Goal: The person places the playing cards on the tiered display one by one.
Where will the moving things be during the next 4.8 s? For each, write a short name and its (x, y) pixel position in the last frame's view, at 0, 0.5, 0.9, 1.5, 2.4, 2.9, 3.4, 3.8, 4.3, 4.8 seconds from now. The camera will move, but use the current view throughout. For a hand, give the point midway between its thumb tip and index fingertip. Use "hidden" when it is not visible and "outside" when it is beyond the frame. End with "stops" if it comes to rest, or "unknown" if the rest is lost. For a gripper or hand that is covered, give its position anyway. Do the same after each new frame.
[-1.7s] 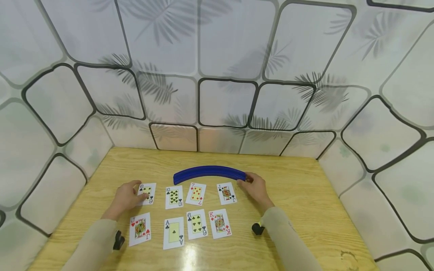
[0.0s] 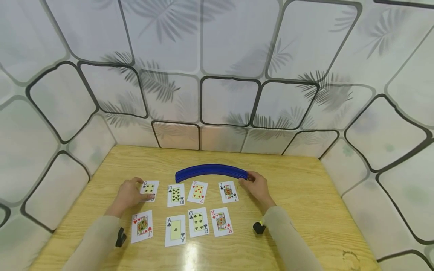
six of spades playing card: (149, 190) (150, 190) (151, 188) (150, 194) (177, 167) (203, 159) (222, 157) (233, 158) (239, 161) (240, 163)
left hand: (148, 189) (149, 188) (151, 187) (146, 182) (172, 160) (198, 154) (218, 152) (229, 153) (235, 155) (237, 157)

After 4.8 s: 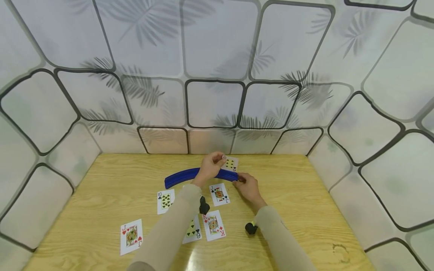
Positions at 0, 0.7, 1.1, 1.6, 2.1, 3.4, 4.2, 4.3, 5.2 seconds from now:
left hand: (226, 159) (225, 160) (224, 160) (217, 155) (193, 156) (159, 195) (160, 203) stops

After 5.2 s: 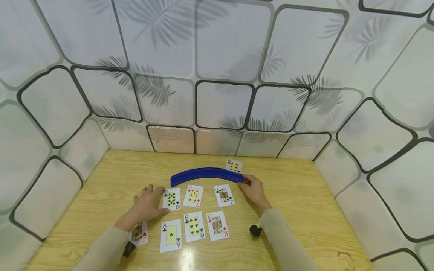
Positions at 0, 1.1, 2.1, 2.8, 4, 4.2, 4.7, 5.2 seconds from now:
ten of clubs playing card: (172, 199) (170, 196) (177, 182) (189, 169) (212, 161) (215, 162) (222, 166) (229, 170)
left hand: (167, 199) (164, 190) (172, 177) (184, 164) (208, 157) (210, 158) (217, 162) (224, 165)

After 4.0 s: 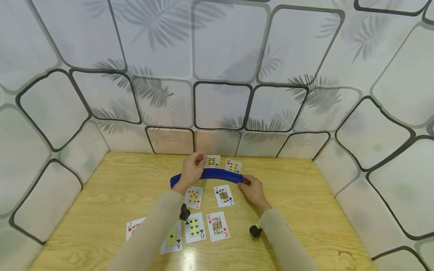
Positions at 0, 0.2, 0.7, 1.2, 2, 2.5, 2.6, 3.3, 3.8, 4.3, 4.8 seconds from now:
ten of clubs playing card: (212, 162) (214, 162) (221, 166) (228, 170) (231, 172) stops
left hand: (207, 158) (209, 158) (217, 163) (223, 166) (227, 168) (228, 169) (228, 169) (227, 169) (227, 168) (222, 171) (200, 176)

